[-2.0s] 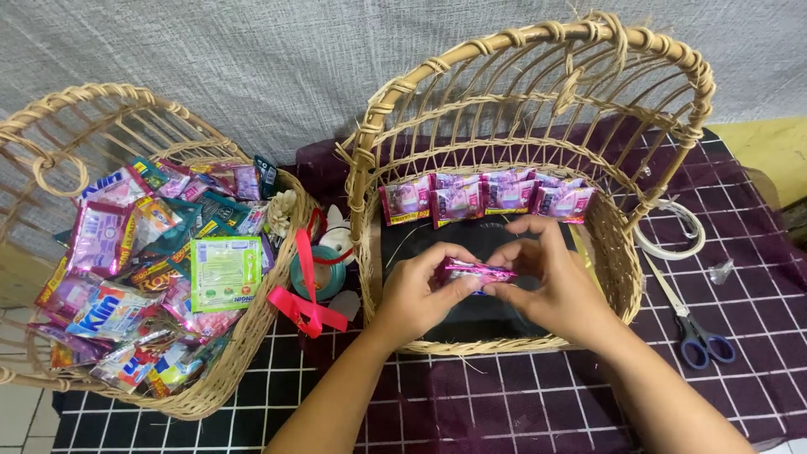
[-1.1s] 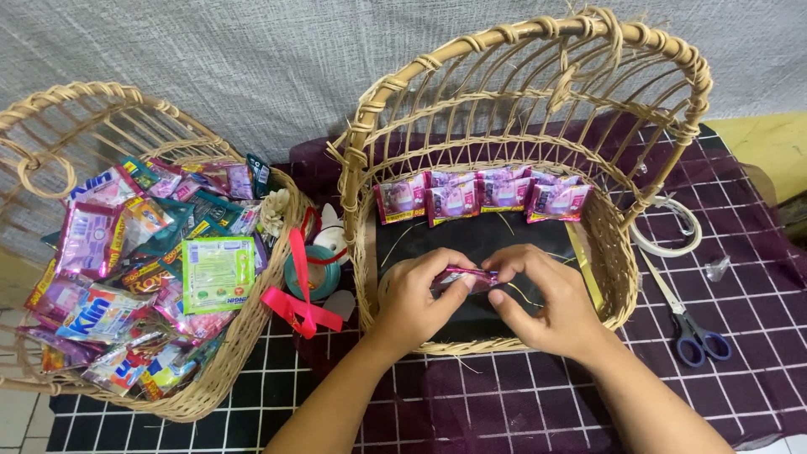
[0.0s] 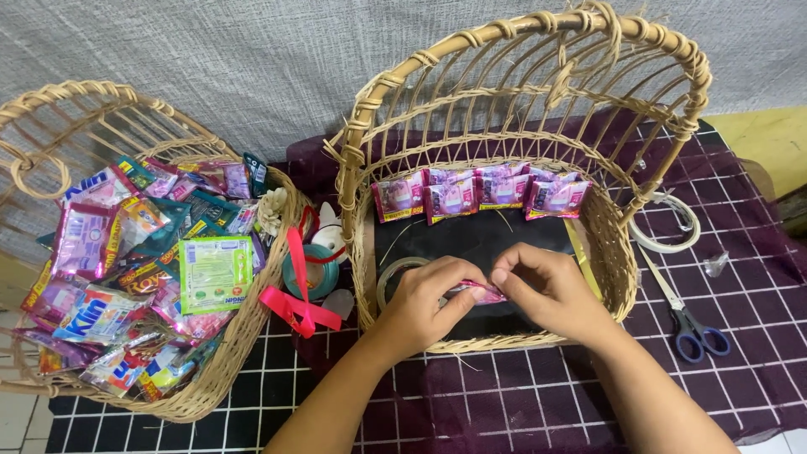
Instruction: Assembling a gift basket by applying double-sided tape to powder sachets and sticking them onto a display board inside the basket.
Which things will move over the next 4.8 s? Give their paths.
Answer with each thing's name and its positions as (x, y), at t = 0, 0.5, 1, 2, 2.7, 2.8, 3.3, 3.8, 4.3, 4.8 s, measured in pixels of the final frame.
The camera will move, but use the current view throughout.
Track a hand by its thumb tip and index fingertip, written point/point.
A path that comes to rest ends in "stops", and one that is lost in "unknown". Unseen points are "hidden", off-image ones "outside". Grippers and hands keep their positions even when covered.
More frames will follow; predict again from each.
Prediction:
pink powder sachet: (479, 293) (501, 310) (467, 273) (471, 261) (477, 273) (481, 261) (449, 225) (397, 215) stops
left hand: (480, 288)/(489, 284) (491, 305)/(495, 303) (459, 267)/(457, 243) (461, 262)/(468, 253) (468, 267)/(472, 253) (478, 288)/(457, 242) (467, 288)/(439, 250) (464, 296)/(444, 277) stops
right hand: (499, 274)/(498, 283) (490, 299)/(497, 307) (512, 261)/(485, 256) (497, 272)/(498, 240) (495, 273)/(490, 258) (503, 259)/(500, 245) (463, 206)/(459, 192) (411, 207)/(408, 198) (414, 210)/(410, 201) (444, 205)/(437, 187)

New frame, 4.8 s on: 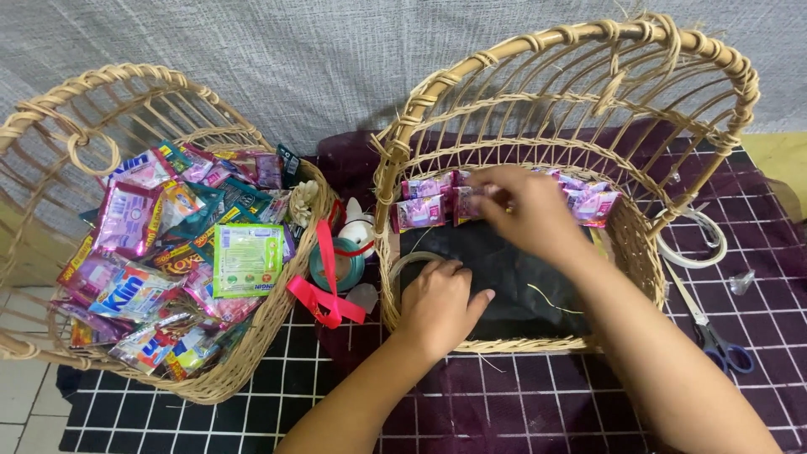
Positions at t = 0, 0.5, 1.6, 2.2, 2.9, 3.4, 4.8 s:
pink powder sachet: (257, 169) (257, 169) (367, 226) (536, 271) (540, 279) (530, 281) (536, 290)
roll of double-sided tape: (421, 284) (421, 284) (421, 284) (421, 284) (421, 284) (421, 284) (506, 275)
left hand: (486, 294)/(467, 276) (435, 245)/(430, 238) (338, 215)/(335, 210) (498, 292)/(506, 259) (518, 283)/(521, 263) (503, 279)/(499, 234) (525, 312)/(525, 244)
right hand: (475, 205)/(469, 187) (660, 209)/(665, 203) (612, 234)/(610, 228) (548, 270)/(540, 247) (540, 278)/(542, 242) (545, 267)/(541, 253) (528, 298)/(528, 272)

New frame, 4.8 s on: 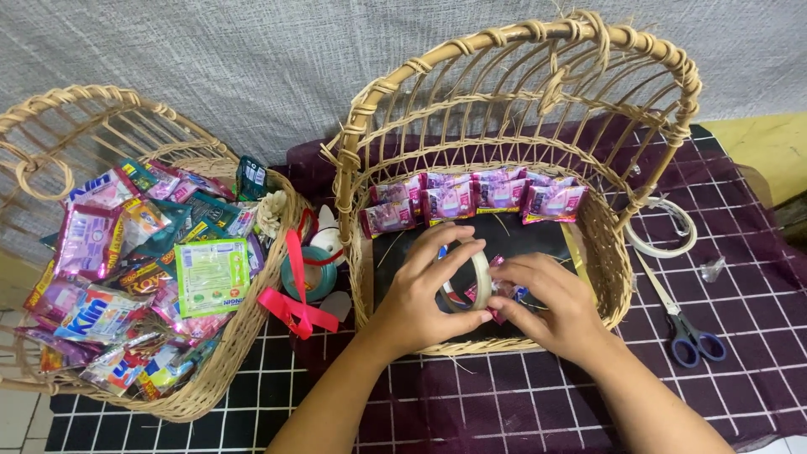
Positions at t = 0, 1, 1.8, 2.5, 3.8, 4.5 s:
left hand: (491, 313)/(485, 245) (484, 301)/(483, 243) (481, 300)/(482, 244) (483, 310)/(492, 252) (487, 319)/(500, 259) (479, 312)/(478, 246)
right hand: (492, 298)/(491, 273) (487, 295)/(488, 283) (489, 296)/(486, 293) (500, 282)/(500, 281) (505, 277)/(505, 279) (508, 286)/(507, 286)

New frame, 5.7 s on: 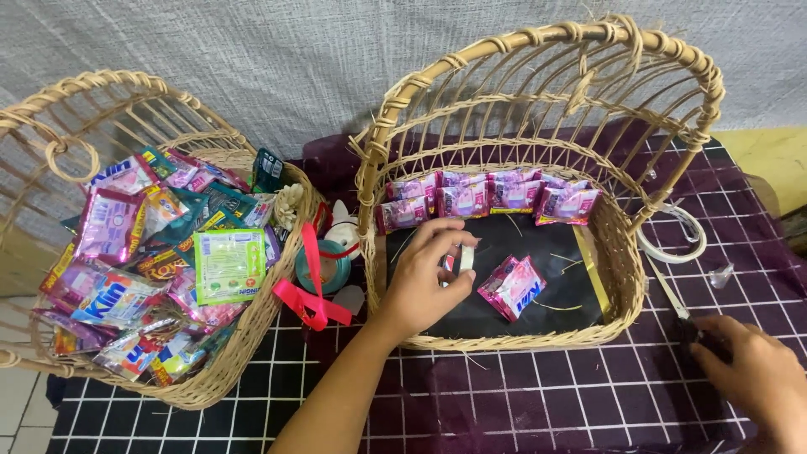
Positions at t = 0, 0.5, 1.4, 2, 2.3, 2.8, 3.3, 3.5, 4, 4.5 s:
pink powder sachet: (511, 288) (511, 288) (511, 288) (511, 288) (511, 288) (509, 289) (508, 287) (508, 286) (499, 268) (490, 271)
roll of double-sided tape: (459, 262) (461, 265) (468, 266) (422, 272) (424, 279) stops
blue-handled scissors: (690, 327) (713, 333) (553, 305) (698, 323) (685, 329) stops
left hand: (469, 274)/(476, 249) (473, 280)/(475, 253) (483, 294)/(487, 282) (445, 294)/(471, 272) (455, 298)/(472, 268) (480, 306)/(496, 279) (467, 294)/(466, 225) (484, 311)/(473, 238) (497, 301)/(473, 238) (496, 279)/(494, 248)
right hand: (694, 349)/(696, 324) (725, 372)/(723, 324) (572, 328)/(557, 298) (705, 354)/(708, 325) (698, 353)/(694, 335) (508, 285)/(507, 272) (520, 279)/(517, 240) (517, 283)/(515, 238) (522, 266)/(539, 209) (519, 261)/(545, 218)

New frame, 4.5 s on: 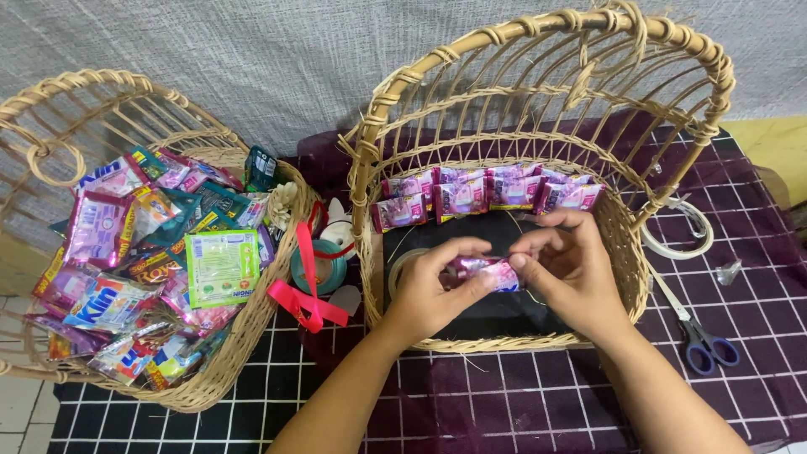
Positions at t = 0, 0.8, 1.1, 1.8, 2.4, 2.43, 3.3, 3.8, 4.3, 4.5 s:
pink powder sachet: (487, 272) (481, 274) (485, 277) (485, 282) (497, 290) (497, 290) (492, 281) (483, 274) (494, 269) (493, 272)
left hand: (492, 281)/(490, 249) (476, 262)/(485, 258) (483, 271)/(492, 267) (486, 278)/(497, 271) (499, 289)/(501, 294) (500, 290)/(501, 295) (480, 269)/(490, 258) (454, 252)/(468, 239) (474, 261)/(482, 254) (471, 257)/(479, 250)
right hand: (516, 262)/(543, 216) (505, 286)/(515, 274) (499, 283)/(507, 277) (508, 268)/(508, 270) (504, 287)/(510, 296) (504, 288)/(508, 289) (509, 263)/(504, 262) (481, 317)/(484, 271) (503, 272)/(502, 254) (500, 271)/(497, 256)

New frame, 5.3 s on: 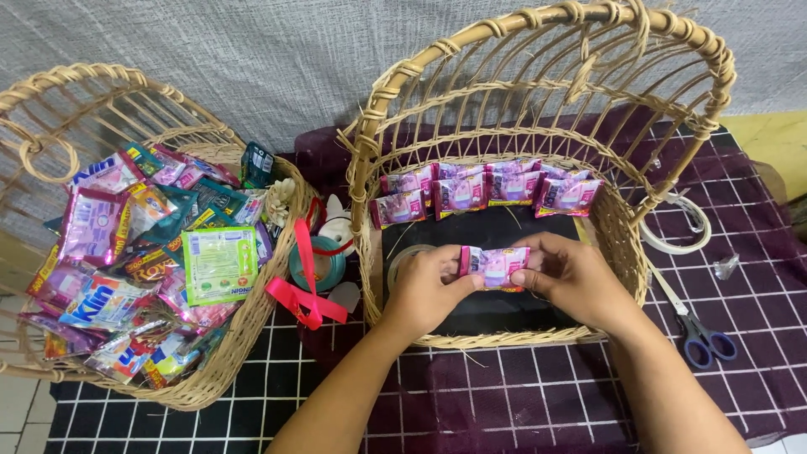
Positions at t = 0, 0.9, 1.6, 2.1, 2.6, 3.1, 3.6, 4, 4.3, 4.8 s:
pink powder sachet: (494, 266) (563, 211) stops
pink powder sachet with yellow stripe: (96, 227) (96, 227) (96, 227) (96, 227) (96, 227) (96, 227) (104, 221) (124, 209) (489, 248) (506, 261)
left hand: (483, 277)/(473, 251) (486, 295)/(476, 263) (485, 293)/(475, 263) (481, 292)/(473, 263) (460, 252)/(465, 250) (146, 200)/(122, 189) (126, 225)/(110, 227) (156, 203)/(95, 209) (486, 284)/(483, 216) (500, 274)/(496, 245)
right hand: (515, 278)/(511, 251) (588, 227)/(584, 195) (578, 221)/(585, 180) (565, 239)/(569, 223) (574, 209)/(580, 213) (587, 200)/(597, 198) (583, 204)/(594, 200) (585, 207)/(595, 201) (561, 246)/(566, 222) (515, 269)/(515, 246)

